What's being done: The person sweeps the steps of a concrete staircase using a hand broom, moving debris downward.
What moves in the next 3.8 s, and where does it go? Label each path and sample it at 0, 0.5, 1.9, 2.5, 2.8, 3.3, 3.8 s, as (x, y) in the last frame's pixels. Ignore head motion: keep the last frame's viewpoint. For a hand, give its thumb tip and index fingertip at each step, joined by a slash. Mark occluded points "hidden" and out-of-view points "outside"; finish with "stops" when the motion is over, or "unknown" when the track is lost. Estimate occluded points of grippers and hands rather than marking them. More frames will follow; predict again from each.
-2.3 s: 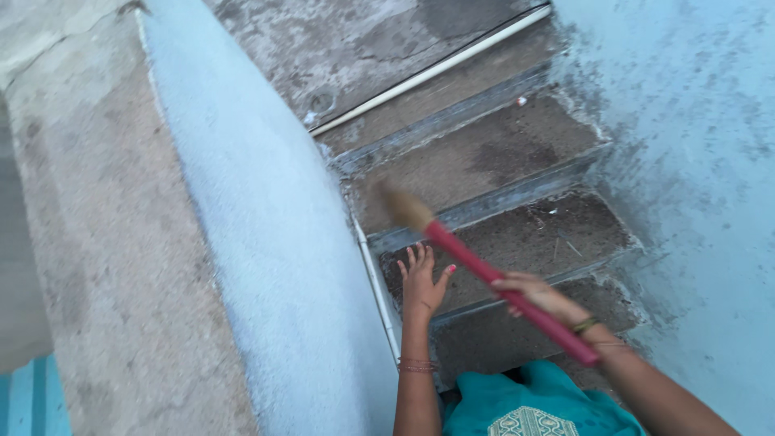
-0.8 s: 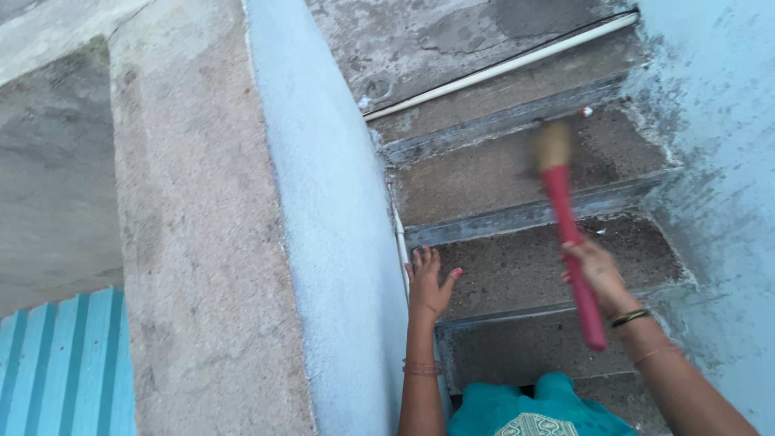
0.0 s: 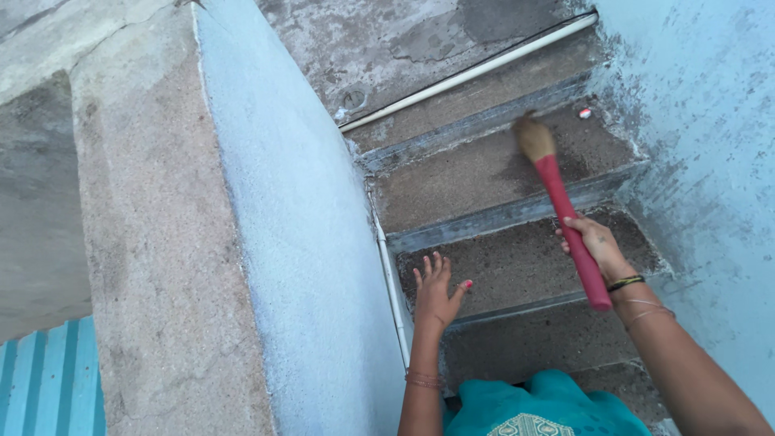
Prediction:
pink-handled grass hand broom: (563, 211) (575, 210) (622, 264) (649, 314) (644, 239) (645, 281) (651, 202)
left hand: (469, 284)/(443, 259) (478, 283)/(450, 259) (499, 279)/(474, 251) (503, 258)/(478, 230) (501, 255)/(478, 227) (478, 259)/(455, 238) (492, 264)/(468, 239)
right hand: (567, 220)/(566, 217) (570, 223)/(569, 217) (618, 268)/(609, 272) (648, 318)/(646, 318) (655, 304)/(673, 274) (674, 362)/(684, 324) (670, 257)/(685, 224)

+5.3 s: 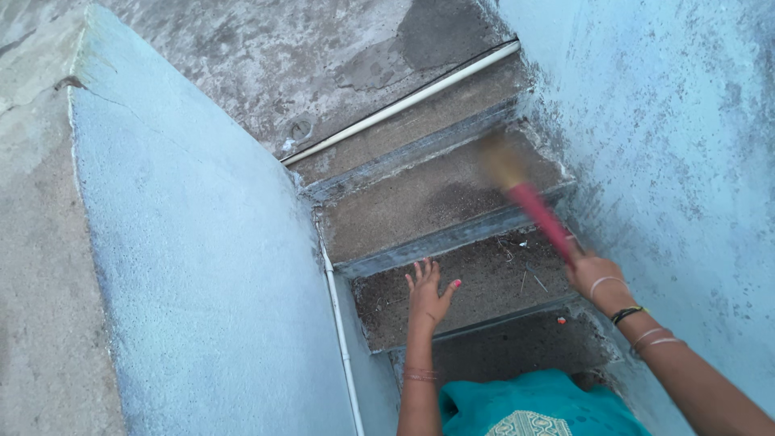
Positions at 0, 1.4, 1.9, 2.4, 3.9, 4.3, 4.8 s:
pink-handled grass hand broom: (551, 228) (591, 238) (550, 279) (552, 289) (561, 255) (587, 236) (582, 228)
left hand: (459, 281)/(433, 261) (449, 290)/(423, 266) (471, 292)/(446, 265) (473, 287)/(448, 260) (467, 282)/(441, 257) (467, 285)/(441, 260) (458, 285)/(432, 261)
right hand: (569, 267)/(573, 233) (598, 294)/(610, 260) (582, 347)/(588, 308) (593, 356)/(591, 316) (588, 299)/(582, 265) (586, 275)/(592, 241) (581, 263)/(589, 231)

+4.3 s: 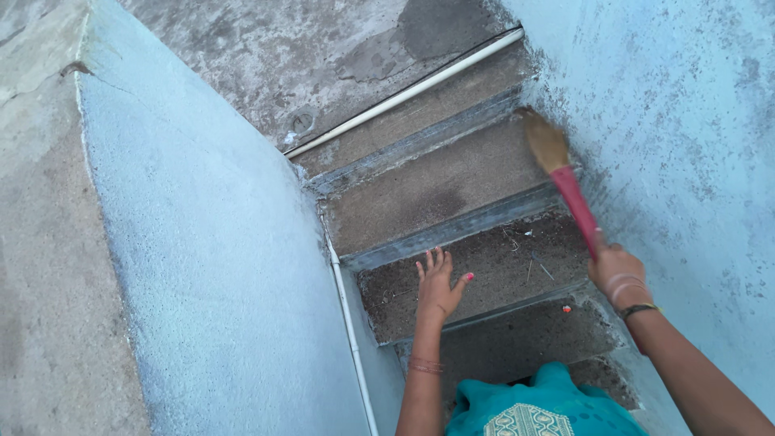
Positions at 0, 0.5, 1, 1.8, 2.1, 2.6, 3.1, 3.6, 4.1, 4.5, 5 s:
pink-handled grass hand broom: (589, 225) (584, 218) (563, 224) (531, 228) (420, 265) (461, 254) (456, 312) (413, 308) (412, 316) (448, 314) (469, 309)
left hand: (471, 276)/(444, 253) (462, 276)/(435, 253) (453, 280)/(425, 258) (410, 305)/(381, 288) (402, 304)/(375, 286) (381, 317)/(356, 301) (377, 318)/(352, 301) (377, 320)/(353, 303) (383, 318)/(360, 300) (387, 319)/(364, 301) (395, 320)/(371, 301)
right hand: (589, 263)/(593, 230) (583, 252)/(590, 220) (561, 257)/(576, 223) (528, 263)/(540, 235) (457, 297)/(452, 268) (466, 283)/(477, 262) (472, 338)/(460, 295) (427, 332)/(418, 294) (427, 338)/(428, 302) (471, 350)/(466, 308) (489, 355)/(485, 313)

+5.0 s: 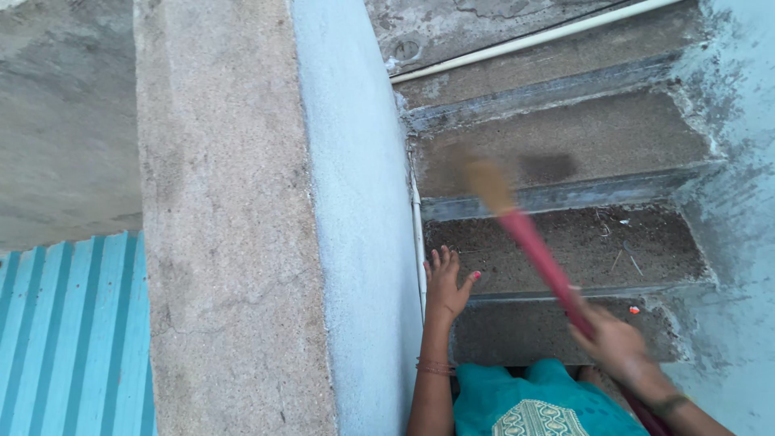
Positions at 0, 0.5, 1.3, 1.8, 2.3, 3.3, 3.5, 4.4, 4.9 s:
pink-handled grass hand broom: (556, 281) (588, 272) (517, 266) (530, 255) (612, 278) (559, 258) (635, 301) (532, 277) (605, 270)
left hand: (478, 274)/(452, 251) (480, 272)/(454, 249) (511, 247)/(483, 223) (527, 233)/(501, 208) (541, 236)/(518, 210) (541, 239)/(517, 212) (530, 240)/(506, 215) (528, 240)/(504, 214) (501, 241)/(475, 220)
right hand: (570, 330)/(574, 288) (585, 320)/(597, 279) (542, 304)/(541, 267) (554, 302)/(556, 270) (594, 309)/(620, 281) (573, 312)/(581, 276) (626, 352)/(649, 316) (559, 330)/(560, 292) (600, 317)/(614, 298)

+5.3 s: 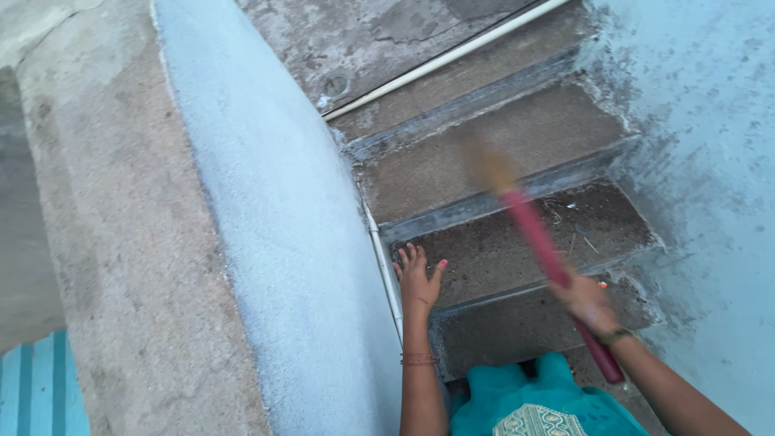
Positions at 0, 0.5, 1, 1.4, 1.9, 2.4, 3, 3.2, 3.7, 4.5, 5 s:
pink-handled grass hand broom: (544, 251) (469, 239) (457, 248) (538, 221) (566, 235) (589, 264) (559, 223) (558, 221) (581, 190) (561, 194) (556, 185)
left hand: (445, 263)/(418, 247) (443, 264)/(416, 247) (459, 266)/(432, 246) (458, 261)/(431, 242) (459, 264)/(433, 245) (463, 265)/(437, 246) (467, 267)/(442, 248) (476, 271)/(451, 250) (489, 274)/(463, 251) (505, 268)/(479, 243) (499, 266)/(473, 240)
right hand: (545, 286)/(556, 265) (493, 269)/(493, 251) (490, 283)/(481, 252) (535, 255)/(544, 236) (556, 280)/(565, 243) (578, 307)/(592, 280) (550, 248)/(563, 242) (562, 253)/(571, 219) (575, 222)/(598, 192) (554, 209)/(555, 213) (556, 191)/(552, 197)

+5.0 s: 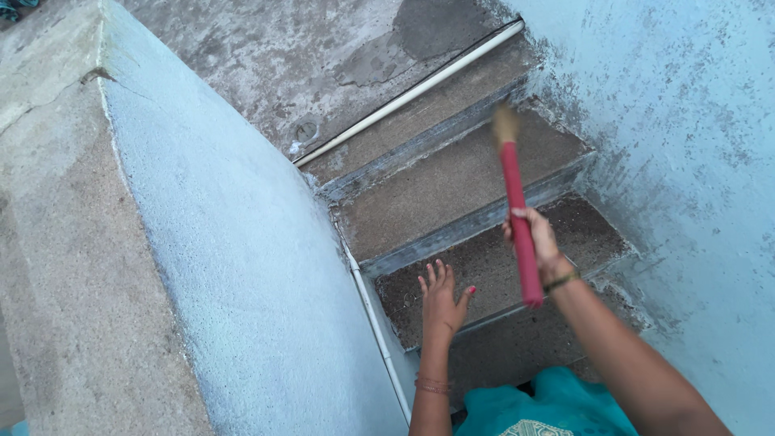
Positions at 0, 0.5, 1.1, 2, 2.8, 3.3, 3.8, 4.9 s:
pink-handled grass hand broom: (517, 203) (528, 174) (515, 179) (518, 181) (548, 270) (612, 279) (602, 260) (583, 207)
left hand: (473, 289)/(445, 265) (472, 289)/(445, 267) (473, 288)/(446, 266) (474, 287)/(447, 264) (485, 283)/(458, 259) (486, 282)/(459, 258) (470, 281)/(443, 257) (461, 301)/(432, 281)
right hand: (517, 210)/(515, 215) (524, 183)/(522, 189) (517, 171)/(504, 180) (522, 181)/(509, 192) (549, 262)/(536, 273) (599, 285)/(610, 272) (608, 293)/(621, 259) (590, 235)/(598, 197)

